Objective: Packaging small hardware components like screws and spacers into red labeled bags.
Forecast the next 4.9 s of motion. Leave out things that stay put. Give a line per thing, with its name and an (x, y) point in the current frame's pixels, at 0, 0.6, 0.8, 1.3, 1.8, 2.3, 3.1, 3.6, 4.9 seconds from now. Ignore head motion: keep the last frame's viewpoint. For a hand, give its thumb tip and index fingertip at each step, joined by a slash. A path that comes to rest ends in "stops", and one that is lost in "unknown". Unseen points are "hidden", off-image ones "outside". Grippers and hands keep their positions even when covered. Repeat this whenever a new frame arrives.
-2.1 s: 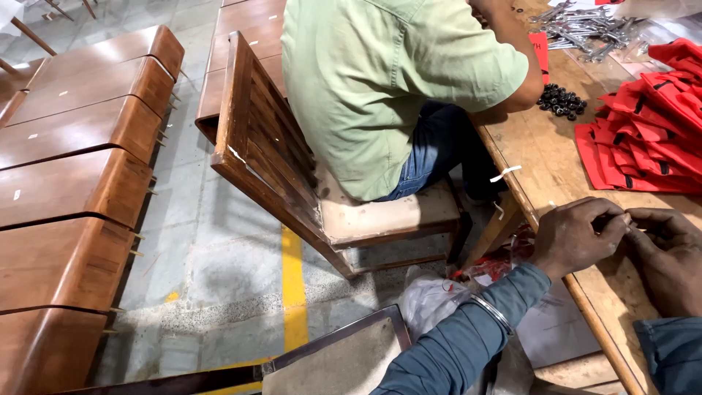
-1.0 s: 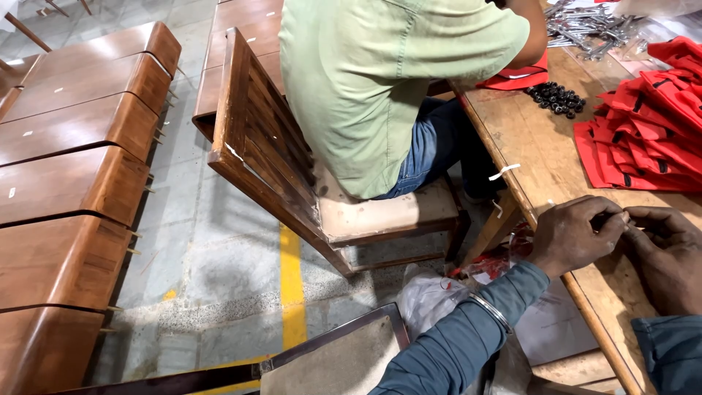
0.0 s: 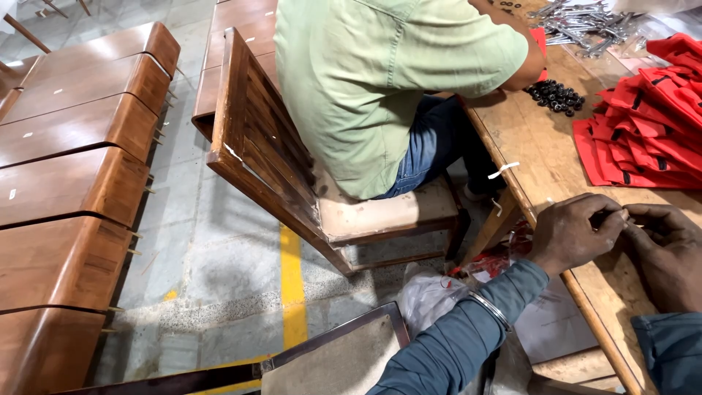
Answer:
left hand: (626, 214)/(618, 217) (624, 214)/(618, 218) (625, 215)/(617, 218) (625, 215)/(617, 219) (625, 215)/(617, 218) (626, 216)/(618, 219) (624, 215)/(616, 218) (618, 224)/(613, 223) (622, 229)/(615, 233)
right hand: (626, 223)/(632, 218) (624, 224)/(628, 216) (625, 223)/(629, 216) (625, 223)/(631, 219) (625, 224)/(630, 219) (625, 225)/(630, 220) (625, 224)/(629, 219) (624, 238)/(629, 227) (643, 139)/(643, 131)

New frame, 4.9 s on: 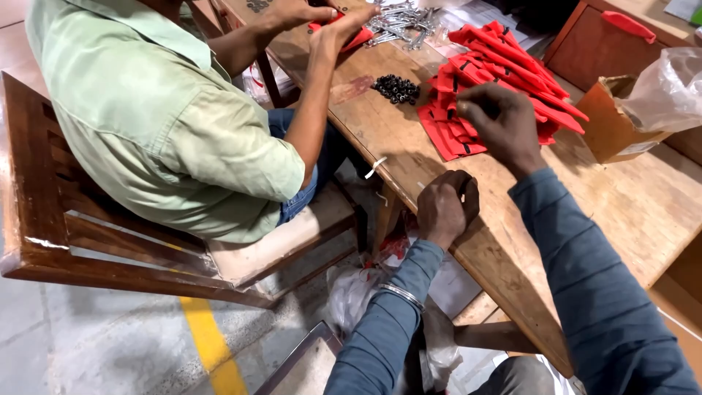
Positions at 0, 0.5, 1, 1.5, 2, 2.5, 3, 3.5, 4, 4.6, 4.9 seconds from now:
left hand: (472, 179)/(469, 184) (471, 182)/(467, 182) (471, 182)/(467, 183) (473, 178)/(460, 159) (456, 173)/(422, 142) (458, 175)/(433, 146) (385, 172)/(370, 143) (392, 128)/(382, 116) (374, 78)/(375, 63) (373, 77)/(375, 71) (376, 75)/(377, 75)
right hand: (464, 106)/(462, 100) (463, 156)/(461, 153) (462, 158)/(459, 156) (469, 151)/(469, 141) (542, 128)/(492, 121) (540, 124)/(490, 119) (535, 119)/(488, 117) (528, 120)/(485, 121) (516, 113)/(479, 118) (503, 115)/(475, 119) (497, 117)/(473, 119)

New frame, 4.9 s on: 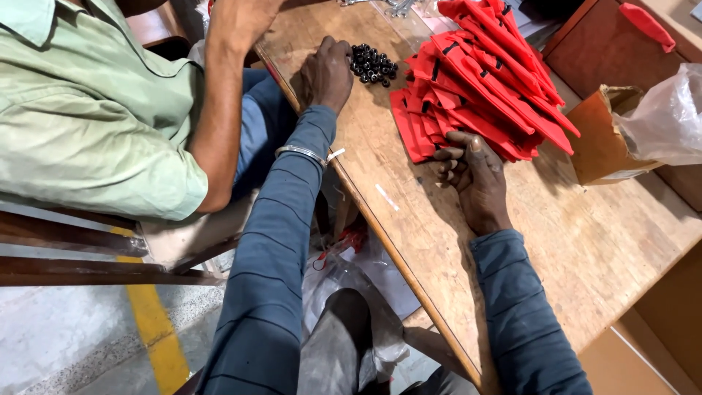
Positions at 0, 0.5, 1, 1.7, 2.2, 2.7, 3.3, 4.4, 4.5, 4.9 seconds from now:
small black nut: hidden hidden hidden (376, 158) (378, 158) (379, 158) (377, 159) (393, 171) stops
left hand: (348, 54)/(349, 55) (352, 58)/(349, 61) (370, 98)/(375, 90) (376, 157)/(375, 149) (376, 151)/(377, 146) (380, 166)/(379, 153) (379, 166)/(375, 153) (377, 163)/(374, 151) (380, 165)/(377, 158) (391, 176)/(387, 166)
right hand: (479, 140)/(451, 135) (476, 144)/(452, 139) (479, 149)/(456, 143) (477, 153)/(456, 146) (470, 157)/(455, 148) (464, 160)/(454, 148) stops

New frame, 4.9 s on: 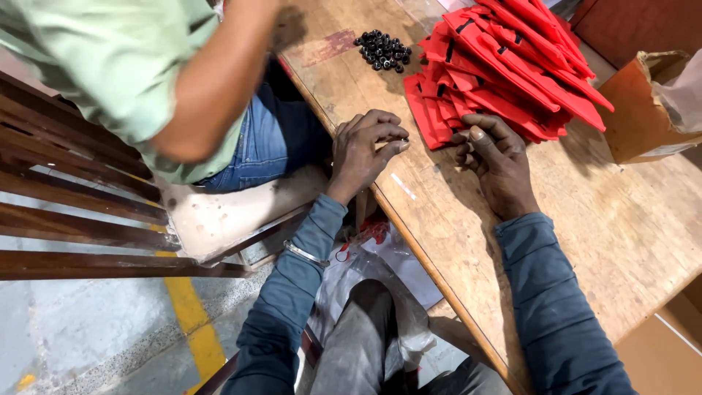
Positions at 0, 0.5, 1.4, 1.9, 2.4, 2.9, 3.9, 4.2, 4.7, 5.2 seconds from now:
left hand: (406, 148)/(402, 138) (402, 139)/(402, 133) (406, 152)/(399, 141) (405, 152)/(400, 137) (391, 146)/(395, 131) (392, 145)/(395, 135) (384, 141)/(390, 133) (387, 143)/(393, 133) (405, 152)/(396, 134) (413, 152)/(404, 137)

